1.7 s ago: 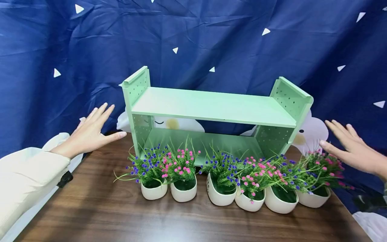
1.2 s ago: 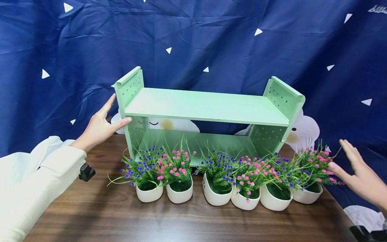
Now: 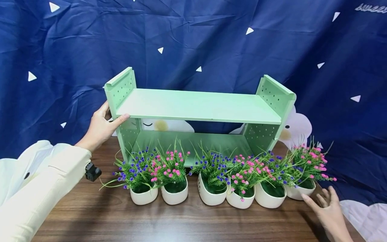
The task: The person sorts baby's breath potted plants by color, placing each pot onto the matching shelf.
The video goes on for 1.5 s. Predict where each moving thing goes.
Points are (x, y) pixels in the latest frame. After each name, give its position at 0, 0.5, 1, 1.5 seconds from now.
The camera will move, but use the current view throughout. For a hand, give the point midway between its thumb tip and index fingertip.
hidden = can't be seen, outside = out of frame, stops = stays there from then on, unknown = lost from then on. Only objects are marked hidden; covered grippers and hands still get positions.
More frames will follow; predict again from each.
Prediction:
right hand: (323, 189) (307, 182) stops

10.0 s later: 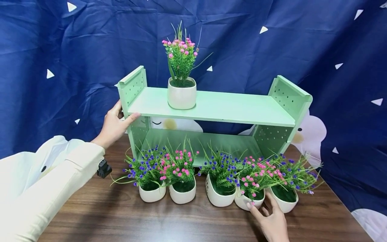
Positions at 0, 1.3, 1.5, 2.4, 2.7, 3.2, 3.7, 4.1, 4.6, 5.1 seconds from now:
pink baby's breath in white pot: (252, 187) (251, 185) (252, 185) (277, 168) (278, 151) (274, 108) (250, 80) (236, 73) (221, 76) (216, 77)
right hand: (262, 196) (256, 189) (258, 189) (275, 176) (277, 161) (272, 123) (256, 92) (243, 82) (228, 84) (222, 86)

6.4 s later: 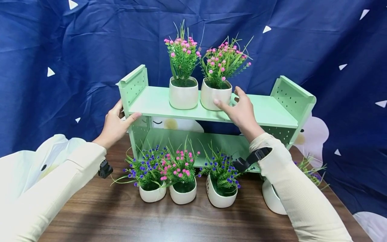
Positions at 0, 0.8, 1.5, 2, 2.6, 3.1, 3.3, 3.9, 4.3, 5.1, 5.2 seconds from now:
right hand: (231, 92) (234, 105) (227, 135) (219, 161) (206, 183) (199, 188) (197, 188) (192, 186) (191, 185) stops

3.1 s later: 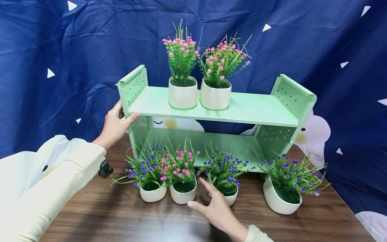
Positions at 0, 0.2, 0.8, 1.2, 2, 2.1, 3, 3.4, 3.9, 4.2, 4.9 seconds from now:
pink baby's breath in white pot: (182, 179) (182, 179) (182, 179) (182, 178) (182, 178) (182, 176) (187, 157) (200, 145) (231, 128) (257, 113) (275, 84)
right hand: (198, 188) (197, 188) (192, 186) (191, 185) (190, 184) (189, 183) (192, 166) (204, 156) (231, 143) (253, 128) (276, 97)

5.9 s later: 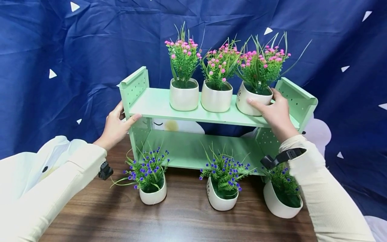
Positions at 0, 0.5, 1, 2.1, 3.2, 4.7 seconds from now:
right hand: (265, 92) (263, 93) (265, 93) (253, 119) (169, 190) (162, 185)

